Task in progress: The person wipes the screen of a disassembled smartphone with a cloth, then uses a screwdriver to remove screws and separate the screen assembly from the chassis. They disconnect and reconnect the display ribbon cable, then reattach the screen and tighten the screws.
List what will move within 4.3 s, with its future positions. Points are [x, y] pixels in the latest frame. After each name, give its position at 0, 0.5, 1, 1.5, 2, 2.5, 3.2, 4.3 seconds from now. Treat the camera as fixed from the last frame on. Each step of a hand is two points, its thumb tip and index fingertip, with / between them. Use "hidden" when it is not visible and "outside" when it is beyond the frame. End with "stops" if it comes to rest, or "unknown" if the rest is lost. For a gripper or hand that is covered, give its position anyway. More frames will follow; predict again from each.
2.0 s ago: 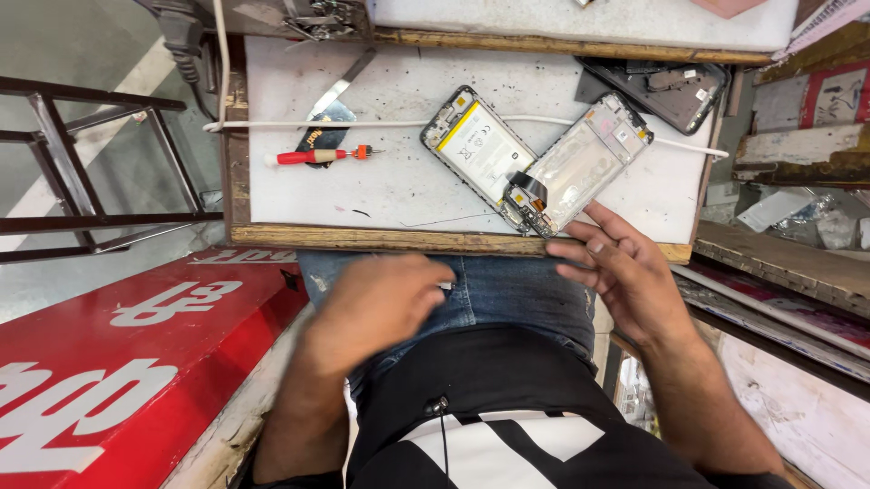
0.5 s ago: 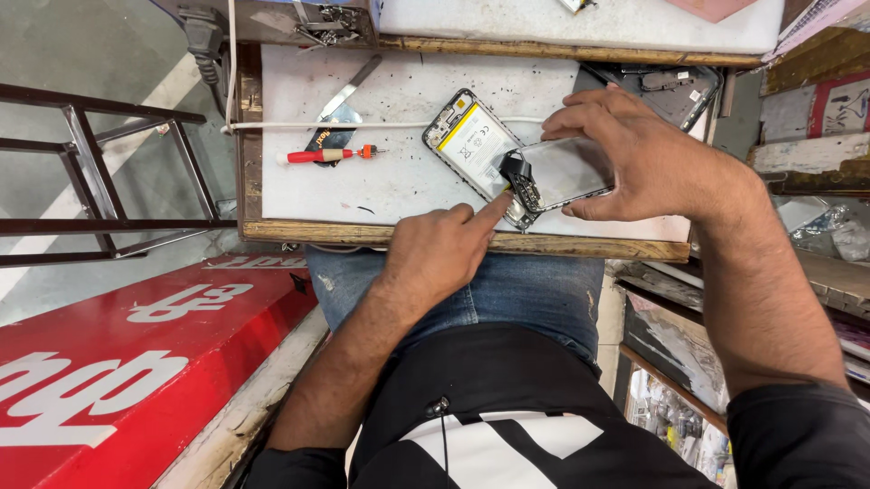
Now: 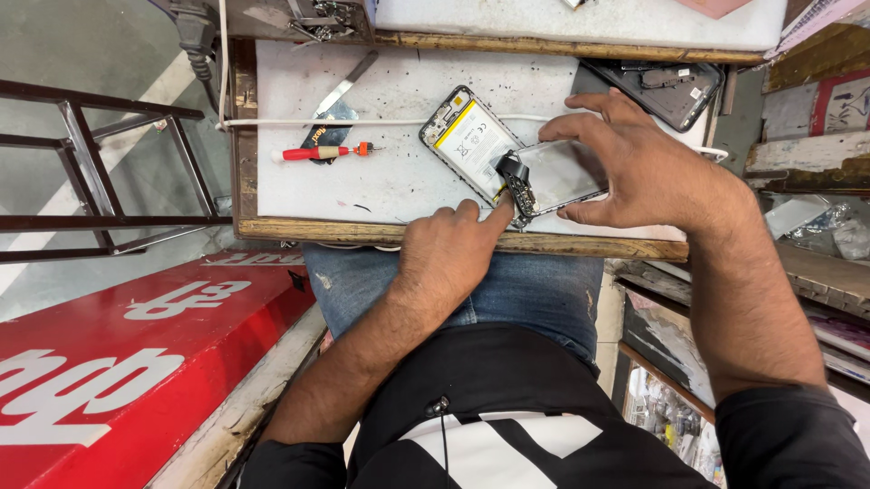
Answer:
phone display panel: [578, 170] [569, 178] [585, 166] [584, 168] [583, 170] [583, 168] [575, 179] [557, 133]
thin white charging cable: hidden hidden hidden hidden [356, 248] [356, 255] [365, 265] [322, 274]
left hand: [484, 230]/[504, 199] [467, 225]/[475, 195] [499, 225]/[492, 214] [504, 226]/[496, 213] [503, 220]/[501, 211] [505, 213]/[498, 210] [518, 232]/[525, 211] [487, 186]/[477, 165]
right hand: [569, 215]/[550, 134] [551, 229]/[540, 172] [528, 250]/[525, 219] [528, 242]/[524, 217] [526, 243]/[522, 219] [525, 245]/[521, 221] [605, 212]/[548, 156] [592, 164]/[579, 137]

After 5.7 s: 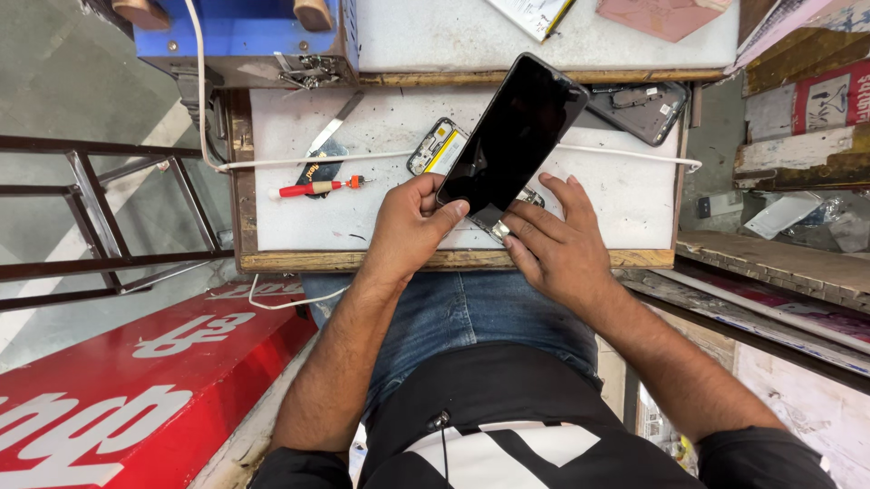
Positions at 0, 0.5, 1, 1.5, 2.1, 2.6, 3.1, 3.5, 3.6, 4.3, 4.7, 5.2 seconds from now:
phone display panel: [514, 139] [511, 138] [503, 137] [489, 126] stops
red screwdriver: [321, 186] [321, 186] [321, 186] [321, 186] [321, 186] [321, 186] [321, 186] [321, 186] [329, 186] [334, 148] [341, 147] [343, 147]
left hand: [464, 206]/[463, 191] [465, 205]/[463, 189] [465, 203]/[463, 189] [460, 195]/[458, 188] [461, 198]/[454, 181] [460, 194]/[428, 164] [433, 196]/[419, 176] [369, 192]/[359, 173] [343, 200]/[332, 169] [339, 154]/[327, 140] [342, 152]/[332, 141] [351, 149]/[341, 149]
right hand: [508, 240]/[508, 219] [506, 245]/[505, 221] [501, 239]/[502, 221] [493, 258]/[498, 219] [491, 270]/[501, 221] [491, 271]/[497, 220] [496, 263]/[496, 223] [501, 254]/[496, 227] [499, 253]/[495, 227] [502, 249]/[495, 225] stops

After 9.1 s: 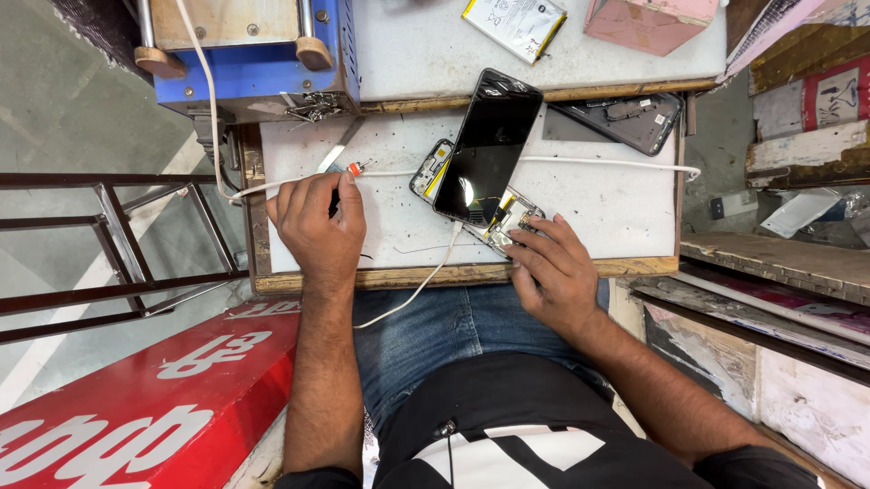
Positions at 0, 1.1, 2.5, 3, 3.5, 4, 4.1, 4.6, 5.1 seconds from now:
right hand: [521, 260]/[511, 250] [471, 247]/[500, 254] [483, 261]/[464, 287] [481, 255]/[476, 288] [480, 256]/[487, 291] [533, 281]/[526, 292] [562, 222]/[545, 235] [533, 234]/[530, 244] [482, 240]/[515, 244]

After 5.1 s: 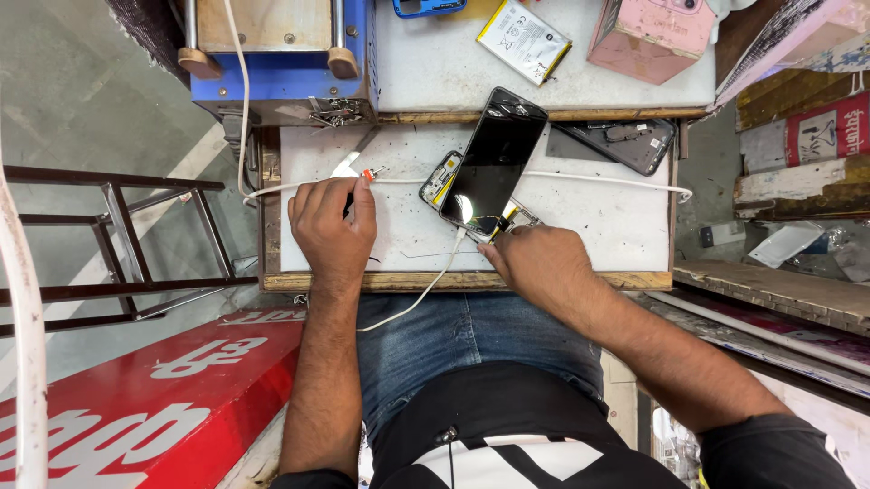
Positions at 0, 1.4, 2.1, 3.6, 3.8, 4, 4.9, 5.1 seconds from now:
phone display panel: [493, 162] [482, 170] [464, 194] [452, 246] [451, 246] [451, 247] [443, 256] [441, 260]
phone chassis with battery: [481, 211] [500, 216] [507, 218] [511, 268] [511, 269] [510, 270] [505, 277] [505, 280]
red screwdriver: [364, 178] [338, 189] stops
left hand: [364, 179]/[357, 183] [458, 210]/[435, 203] [458, 243]/[442, 244] [438, 308]/[419, 308] [437, 307]/[418, 311] [434, 308]/[415, 311] [429, 321]/[409, 322] [428, 327]/[407, 322]
right hand: [483, 252]/[514, 258] [533, 252]/[567, 199] [569, 225]/[581, 176] [592, 291]/[607, 220] [593, 296]/[608, 222] [591, 298]/[605, 224] [591, 299]/[609, 226] [591, 302]/[610, 229]

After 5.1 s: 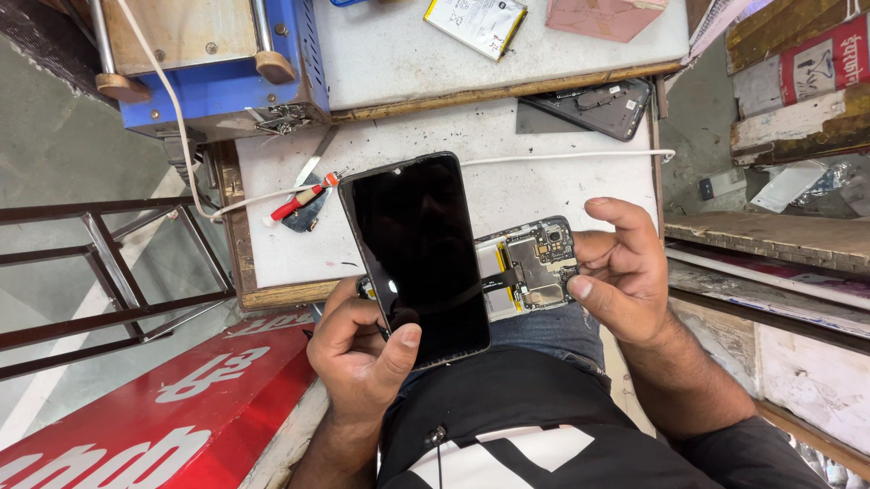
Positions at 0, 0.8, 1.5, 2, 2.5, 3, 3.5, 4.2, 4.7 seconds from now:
phone display panel: [415, 261] [415, 263] [410, 258] [406, 259] [409, 264] [413, 256] [423, 236] [423, 237] [434, 165]
phone chassis with battery: [478, 277] [477, 277] [471, 271] [468, 273] [473, 279] [474, 273] [470, 254] [470, 253] [454, 195]
left hand: [413, 329]/[394, 325] [413, 332]/[393, 328] [409, 326]/[388, 325] [405, 324]/[386, 323] [408, 330]/[390, 318] [411, 320]/[392, 317] [415, 292]/[396, 298] [417, 294]/[396, 296] [416, 199]/[406, 210]
right hand: [581, 282]/[592, 205] [586, 273]/[586, 204] [581, 259]/[577, 201] [583, 265]/[582, 206] [589, 275]/[591, 216] [581, 266]/[583, 210] [570, 250]/[567, 196] [568, 246]/[563, 195] [536, 196]/[532, 151]

